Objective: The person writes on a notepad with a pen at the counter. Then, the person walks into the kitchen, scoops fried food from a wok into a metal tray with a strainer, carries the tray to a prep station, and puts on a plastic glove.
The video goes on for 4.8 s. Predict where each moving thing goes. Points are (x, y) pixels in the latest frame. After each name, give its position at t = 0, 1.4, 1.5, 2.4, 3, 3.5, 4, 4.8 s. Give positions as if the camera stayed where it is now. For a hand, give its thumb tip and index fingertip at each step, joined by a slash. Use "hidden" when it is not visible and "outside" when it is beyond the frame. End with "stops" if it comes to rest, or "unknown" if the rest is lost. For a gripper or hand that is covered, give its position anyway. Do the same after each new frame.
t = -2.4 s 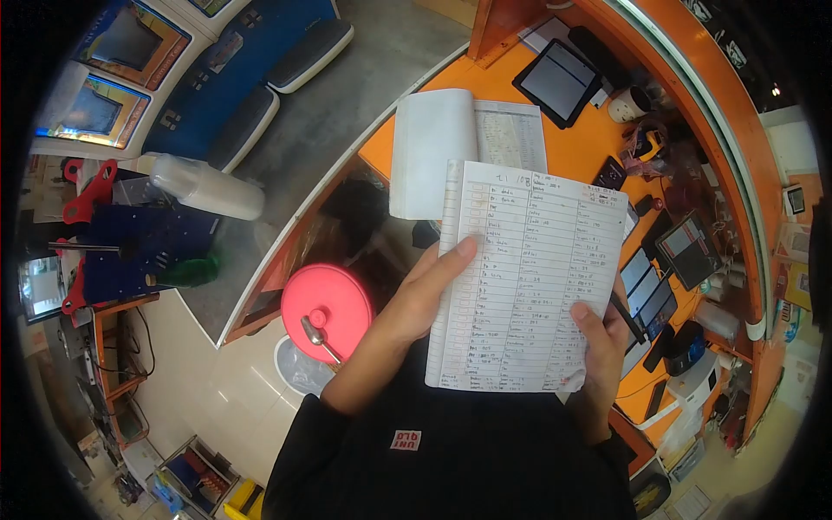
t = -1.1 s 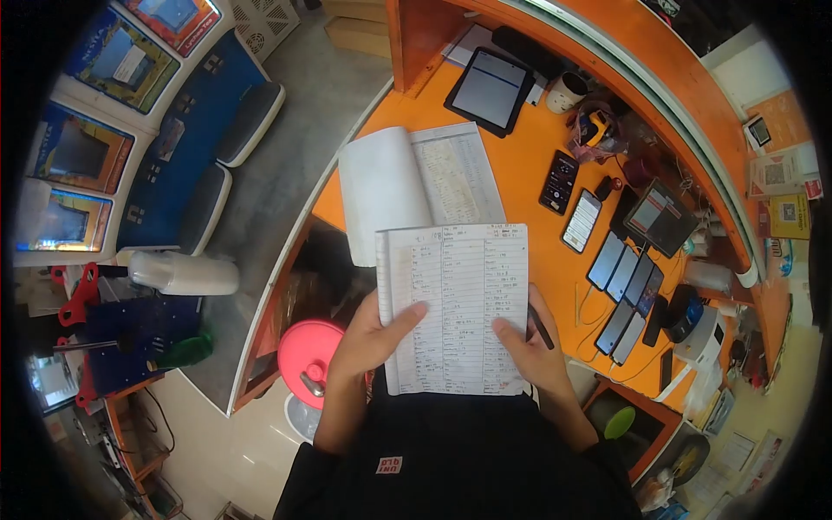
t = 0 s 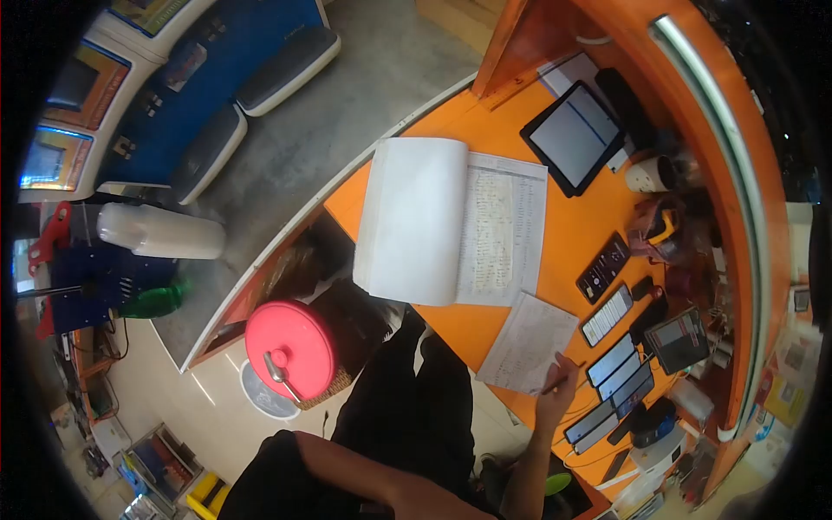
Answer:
black pen: (562, 380) (549, 189) (545, 184) (542, 201) (540, 199) (530, 207) stops
left hand: outside (512, 247)/(513, 217) (513, 248)/(512, 217) unknown
right hand: (554, 369)/(557, 362) (546, 180)/(535, 176) (524, 179)/(529, 173) (514, 193)/(520, 186) (513, 192)/(518, 184) (525, 176)/(522, 171) (526, 179)/(522, 175) (533, 179)/(523, 171)

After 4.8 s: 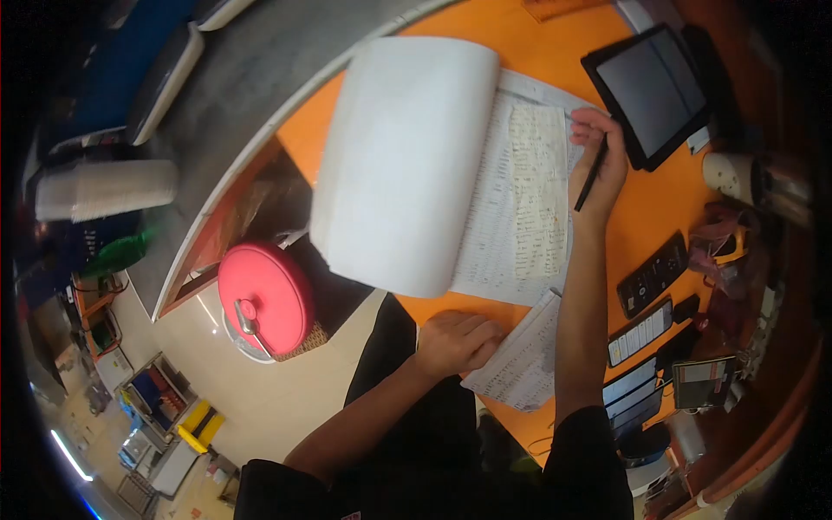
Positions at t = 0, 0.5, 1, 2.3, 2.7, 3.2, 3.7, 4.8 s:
left hand: (489, 330)/(492, 334) (368, 406)/(372, 403) (230, 445)/(234, 439) (146, 407)/(146, 404) (132, 396)/(135, 394) (118, 371)/(120, 370) (106, 358)/(105, 355) (101, 345)/(103, 344)
right hand: (598, 130)/(585, 113) (541, 222)/(518, 188) (178, 460)/(176, 457) (113, 395)/(115, 394) (90, 374)/(92, 375) (83, 357)/(85, 358) (70, 314)/(71, 315) (71, 302)/(71, 301)

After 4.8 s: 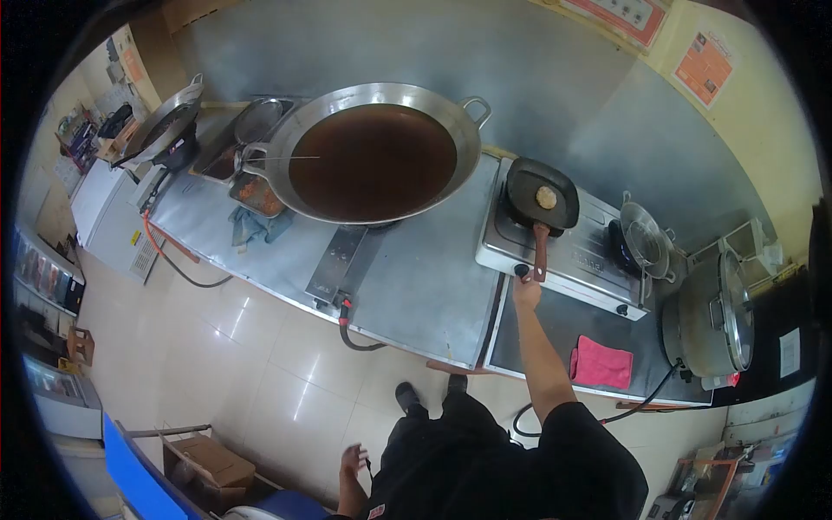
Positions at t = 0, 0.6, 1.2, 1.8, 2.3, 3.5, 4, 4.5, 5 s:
black square frying pan: (542, 198) (539, 197) (546, 192) (546, 190) (546, 198) (536, 192) (524, 193) (524, 193) hidden
left hand: (357, 445)/(360, 443) (349, 437)/(354, 434) (361, 455)/(366, 453) (358, 439)/(361, 438) (351, 446)/(354, 443) (362, 444)/(361, 440) (321, 471)/(327, 470) (188, 445)/(190, 442) (173, 422)/(179, 424)
right hand: (518, 277)/(524, 283) (536, 254)/(526, 258) (558, 244)/(550, 253) (556, 237)/(550, 241) (560, 263)/(549, 271) (546, 248)/(537, 255) (553, 305)/(550, 302) (170, 352)/(178, 359) (114, 225)/(116, 223)

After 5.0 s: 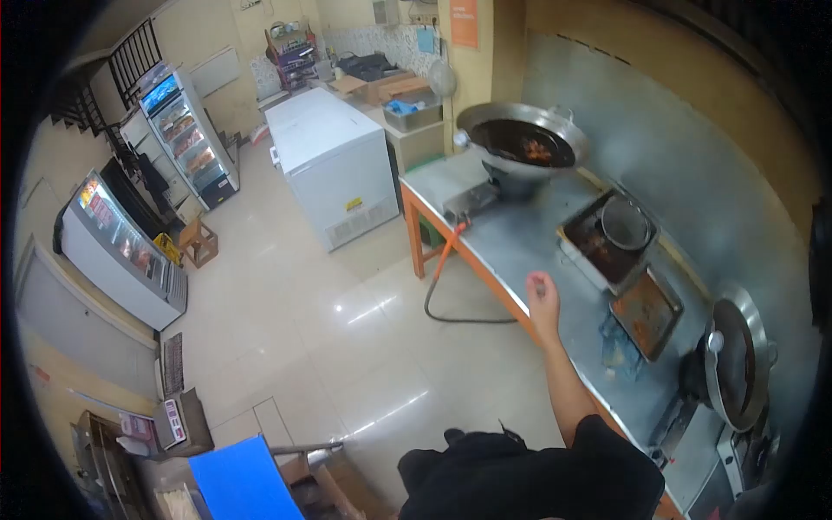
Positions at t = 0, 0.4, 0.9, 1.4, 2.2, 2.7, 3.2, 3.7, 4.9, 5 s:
wire strainer with wooden handle: (514, 155) (514, 155) (521, 159) (525, 149) (530, 147) (530, 152) (534, 147) (532, 147) (516, 152) (516, 156)
fried food pieces: (537, 151) (537, 151) (537, 151) (540, 145) (550, 145) (552, 148) (553, 146) (555, 145) (539, 151) (537, 157)
left hand: (396, 495)/(399, 497) (326, 403)/(330, 406) (300, 324)/(304, 327) (338, 335)/(340, 338) (337, 119)/(339, 120) outside outside (476, 169)/(481, 185) (442, 147)/(447, 163) (428, 160)/(433, 175)
right hand: (530, 280)/(532, 277) (473, 154)/(478, 133) (512, 145)/(515, 137) (501, 167)/(505, 158) (491, 173)/(494, 165) (483, 164)/(487, 158) (488, 168)/(491, 162) (476, 177)/(478, 169) (481, 152)/(474, 154) (490, 149)/(484, 151)

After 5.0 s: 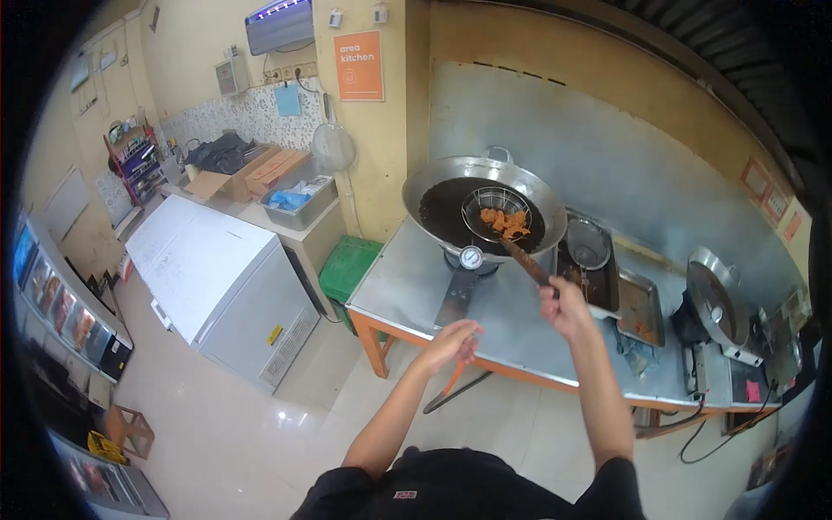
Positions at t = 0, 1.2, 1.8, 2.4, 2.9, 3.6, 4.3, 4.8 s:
wire strainer with wooden handle: (506, 240) (520, 215) (527, 233) (518, 234) (503, 235) (506, 184) (493, 163) (490, 125)
fried food pieces: (504, 222) (504, 201) (515, 204) (504, 205) (487, 208) (485, 163) (470, 143) (467, 104)
left hand: (475, 322)/(483, 335) (357, 444)/(362, 443) (346, 472)/(349, 473) (364, 456)/(368, 457) (357, 477)/(360, 476) (357, 477)/(362, 477) (347, 469)/(353, 469) (343, 484)/(348, 483)
right hand: (550, 277)/(545, 283) (577, 237)/(569, 245) (569, 324)/(561, 331) (566, 327)/(561, 325) (560, 310)/(548, 320) (565, 221)/(556, 229) (557, 193)/(546, 200) (555, 165)/(545, 173)

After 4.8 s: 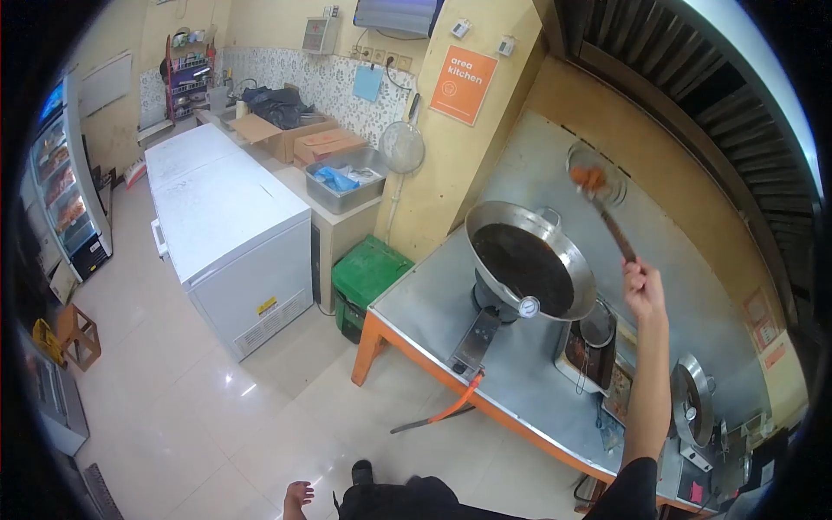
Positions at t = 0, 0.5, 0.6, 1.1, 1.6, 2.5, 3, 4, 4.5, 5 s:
wire strainer with wooden handle: (599, 204) (560, 276) (555, 270) (579, 227) (588, 216) (609, 212) (616, 261) (676, 380) (661, 400) (667, 397)
fried food pieces: (588, 178) (542, 259) (541, 255) (570, 202) (577, 189) (592, 182) (578, 228) (667, 361) (652, 388) (652, 388)
left hand: (306, 483)/(310, 483) (313, 484)/(316, 484) (308, 486)/(312, 486) (315, 482)/(319, 482) (309, 485)/(313, 485) (315, 479)/(318, 480) (374, 506)/(373, 504) (444, 496)/(443, 496) (432, 504)/(430, 505) (444, 499)/(442, 500)
right hand: (637, 258)/(627, 261) (611, 291)/(600, 296) (612, 287)/(601, 292) (628, 270)/(618, 274) (633, 260)/(623, 264) (638, 263)/(629, 267) (642, 285)/(636, 288) (669, 418)/(667, 419) (649, 450)/(656, 443) (658, 448)/(668, 438)

